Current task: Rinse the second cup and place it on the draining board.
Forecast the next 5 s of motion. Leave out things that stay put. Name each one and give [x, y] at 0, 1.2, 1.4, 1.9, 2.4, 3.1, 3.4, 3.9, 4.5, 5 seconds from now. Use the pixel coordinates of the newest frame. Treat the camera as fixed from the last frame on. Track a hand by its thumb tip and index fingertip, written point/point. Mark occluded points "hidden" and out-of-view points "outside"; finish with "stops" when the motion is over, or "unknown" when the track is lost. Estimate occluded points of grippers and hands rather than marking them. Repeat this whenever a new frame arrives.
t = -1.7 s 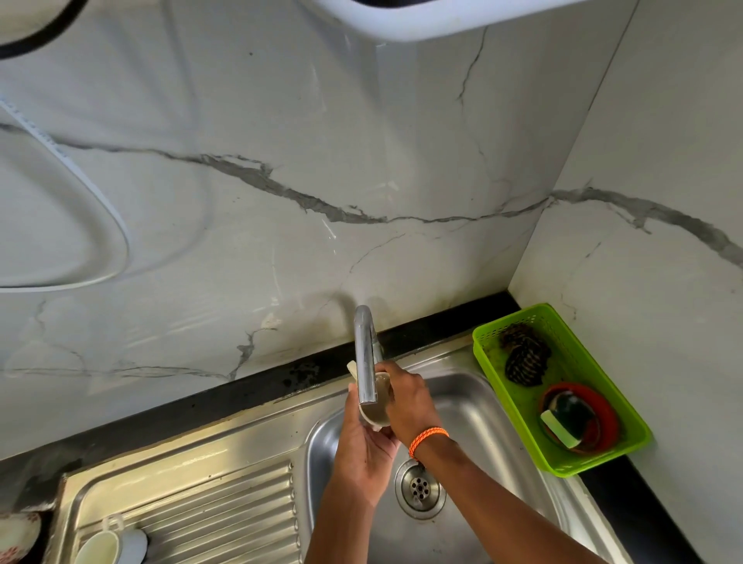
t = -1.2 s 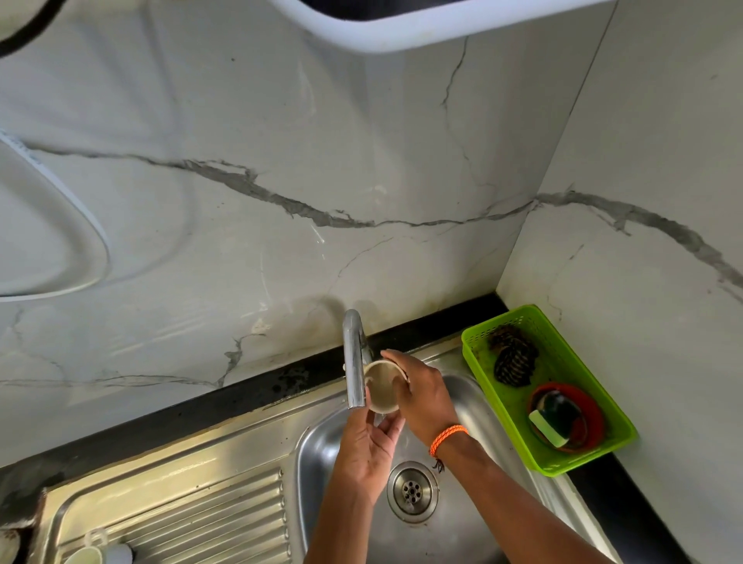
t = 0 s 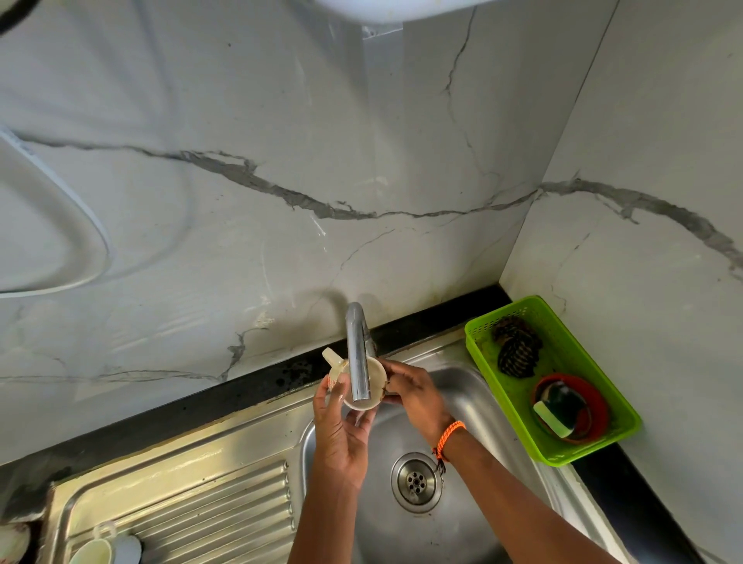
cream mug with red flowers: [361, 384] [374, 357] [368, 365] [368, 392] [350, 395] [366, 389] [374, 381] [379, 390] [375, 437] [365, 470]
left hand: [350, 381]/[344, 371] [363, 368]/[357, 348] [384, 385]/[345, 354] [393, 417]/[338, 377] [390, 408]/[333, 389] [352, 383]/[367, 384] [339, 382]/[351, 379] [336, 385]/[356, 398] [394, 475]/[359, 422] [352, 481]/[336, 452]
right hand: [390, 383]/[366, 367] [408, 378]/[390, 335] [400, 379]/[385, 345] [383, 398]/[374, 398] [386, 413]/[379, 412] [374, 386]/[383, 361] [382, 378]/[385, 359] [372, 413]/[399, 350] [407, 464]/[375, 423] [374, 512]/[379, 418]

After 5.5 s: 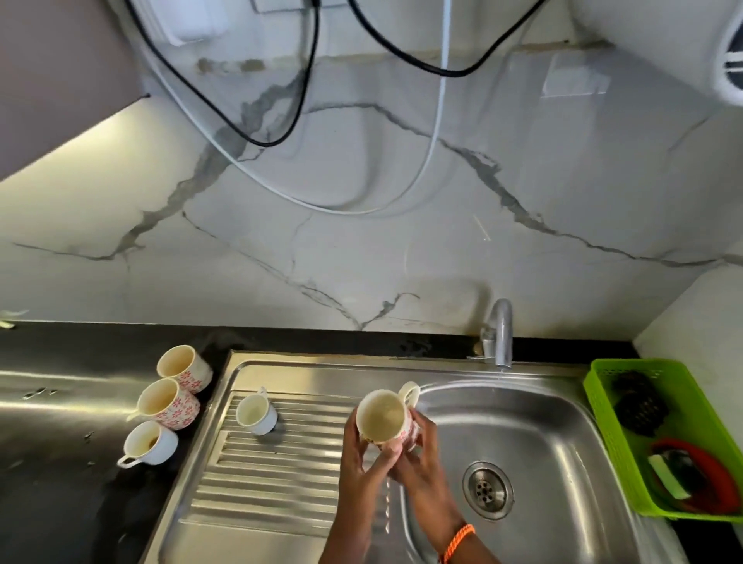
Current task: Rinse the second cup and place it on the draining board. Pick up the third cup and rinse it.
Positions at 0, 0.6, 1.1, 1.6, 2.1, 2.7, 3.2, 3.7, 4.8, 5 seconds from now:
cream mug with red flowers: [385, 420] [273, 447] [266, 420] [285, 408] stops
small white cup: [150, 444] [150, 444] [150, 444] [150, 444] [150, 444] [162, 452] [224, 466] [428, 460] [487, 355] [488, 368]
left hand: [407, 440]/[371, 411] [274, 454]/[272, 418] [247, 437]/[256, 406] [251, 481]/[229, 447] [249, 476]/[227, 445] [244, 478]/[220, 449] [253, 493]/[230, 456] [294, 495]/[280, 474] [481, 370]/[471, 364] [480, 374]/[482, 385]
right hand: [382, 451]/[403, 410] [329, 448]/[307, 439] [238, 451]/[250, 391] [271, 436]/[273, 385] [198, 429]/[187, 402] [143, 478]/[149, 452] [201, 492]/[217, 440] [412, 490]/[431, 445] [483, 374]/[499, 333] [486, 387]/[503, 348]

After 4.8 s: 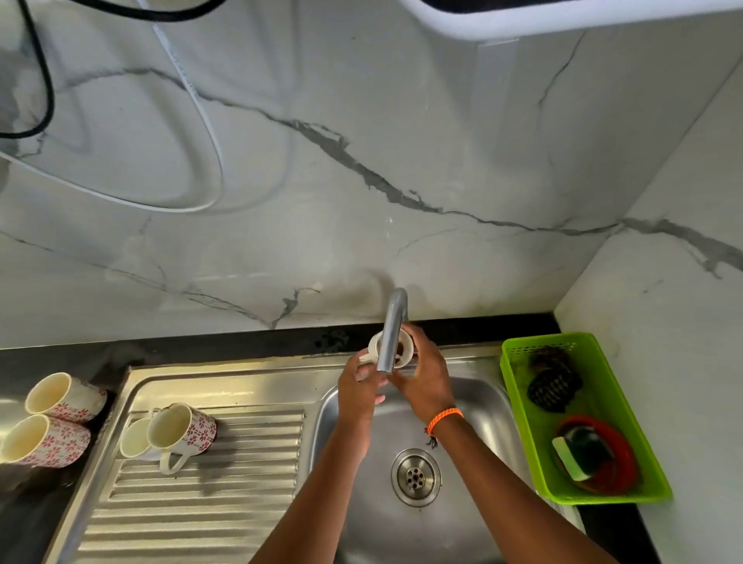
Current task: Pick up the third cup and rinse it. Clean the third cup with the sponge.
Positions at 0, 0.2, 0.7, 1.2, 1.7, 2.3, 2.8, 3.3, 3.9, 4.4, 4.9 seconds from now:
small white cup: [391, 349] [391, 364] [413, 370] [403, 351] [396, 387] [356, 445] [312, 467] [293, 445] [277, 475] [281, 483] [278, 470]
green scrub sponge: [572, 457] [572, 457] [572, 457] [572, 457] [572, 457] [573, 440] [578, 450] [266, 507] [266, 509] [262, 497] [244, 504]
left hand: [382, 368]/[374, 361] [378, 373]/[384, 384] [412, 384]/[412, 382] [405, 383]/[379, 350] [401, 419]/[377, 374] [347, 455]/[355, 441] [310, 470]/[320, 448] [249, 441]/[316, 432] [224, 454]/[305, 458] [226, 448]/[304, 452] [239, 457]/[299, 455]
right hand: [380, 374]/[396, 327] [382, 389]/[400, 344] [417, 391]/[427, 347] [430, 365]/[415, 337] [423, 387]/[415, 369] [550, 446]/[568, 443] [607, 438]/[595, 435] [278, 526]/[265, 462] [294, 540]/[273, 476] [279, 525]/[283, 465] [269, 539]/[255, 485]

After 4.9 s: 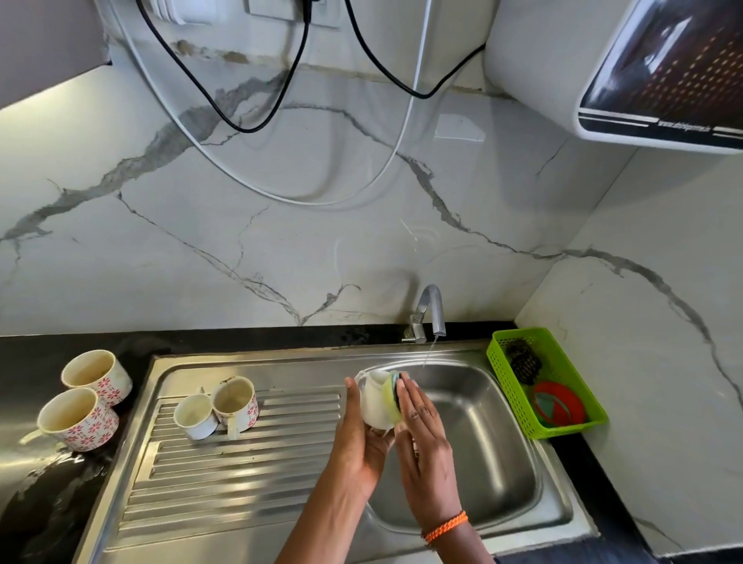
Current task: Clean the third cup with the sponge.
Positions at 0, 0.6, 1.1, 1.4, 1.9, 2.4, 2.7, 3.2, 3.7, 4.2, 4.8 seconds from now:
small white cup: [376, 400] [375, 398] [360, 389] [367, 399] [364, 392] [367, 392] [364, 393] [366, 395] [363, 418] [368, 407] [359, 400]
green scrub sponge: [392, 395] [396, 375] [365, 382] [370, 393] [379, 412] [375, 423] [385, 412] [391, 416] [386, 435] [400, 420] [367, 393]
left hand: [357, 382]/[387, 391] [366, 381]/[386, 387] [347, 368]/[375, 375] [357, 367]/[363, 381] [358, 367]/[366, 372] [362, 361]/[367, 375] [358, 369]/[364, 379] [360, 383]/[361, 371] [365, 382]/[373, 398] [381, 429]/[360, 392] [350, 381]/[370, 382]
right hand: [403, 425]/[401, 380] [402, 398]/[404, 365] [379, 411]/[371, 377] [384, 426]/[364, 408] [364, 422]/[354, 393] [358, 442]/[356, 410] [360, 424]/[362, 407] [387, 383]/[369, 391] [373, 439]/[373, 440] [379, 398]/[373, 403] [378, 416]/[372, 377]

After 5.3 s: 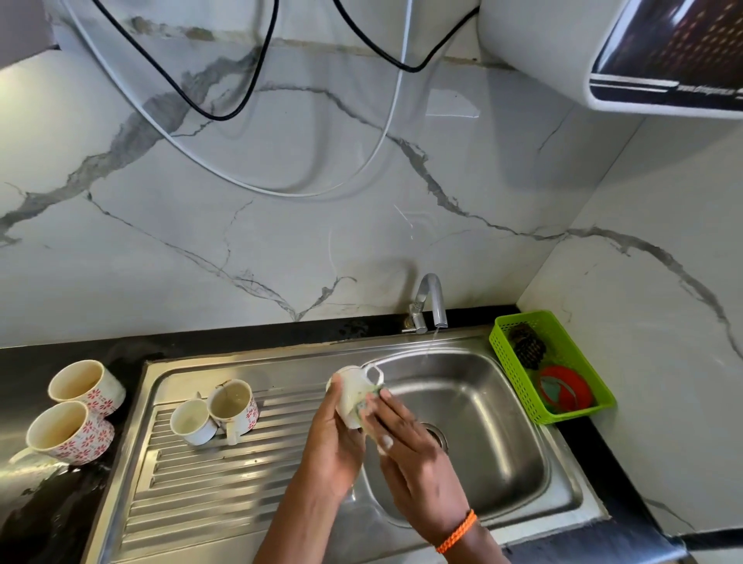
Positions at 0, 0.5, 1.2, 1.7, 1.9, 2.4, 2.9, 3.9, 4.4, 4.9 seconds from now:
small white cup: [354, 394] [367, 388] [372, 400] [385, 402] [372, 400] [362, 422] [348, 422] [344, 416] [364, 412] [347, 402]
green scrub sponge: [366, 407] [396, 395] [379, 394] [408, 368] [385, 407] [383, 453] [376, 437] [384, 398] [387, 382] [364, 404]
left hand: [341, 380]/[366, 382] [353, 382]/[373, 381] [378, 393]/[388, 390] [373, 387]/[393, 385] [362, 381]/[391, 383] [362, 398]/[375, 395] [352, 403]/[356, 378] [338, 391]/[355, 392] [366, 402]/[363, 395] [347, 384]/[379, 387]
right hand: [385, 437]/[368, 404] [407, 418]/[402, 376] [396, 410]/[380, 379] [418, 385]/[412, 354] [402, 445]/[386, 408] [390, 469]/[369, 438] [350, 463]/[340, 432] [379, 448]/[349, 428] [391, 405]/[383, 362] [376, 428]/[361, 385]

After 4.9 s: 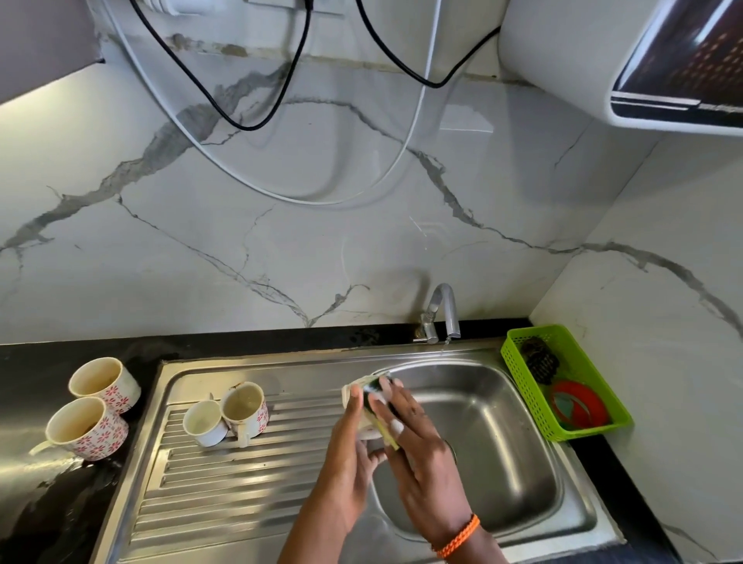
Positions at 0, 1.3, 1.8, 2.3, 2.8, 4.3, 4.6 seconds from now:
small white cup: [361, 408] [511, 379] [490, 377] [505, 362] [493, 368] [414, 390] [441, 387]
green scrub sponge: [378, 410] [534, 349] [522, 367] [519, 386] [521, 340] [454, 408] [520, 389]
left hand: [362, 390]/[392, 394] [525, 359]/[510, 352] [503, 368]/[501, 363] [530, 378]/[508, 379] [497, 361]/[497, 354] [402, 373]/[418, 379] [435, 381]/[436, 381]
right hand: [389, 435]/[376, 391] [545, 374]/[543, 329] [539, 406]/[538, 372] [545, 417]/[532, 387] [537, 374]/[534, 329] [452, 426]/[448, 384] [527, 410]/[526, 374]

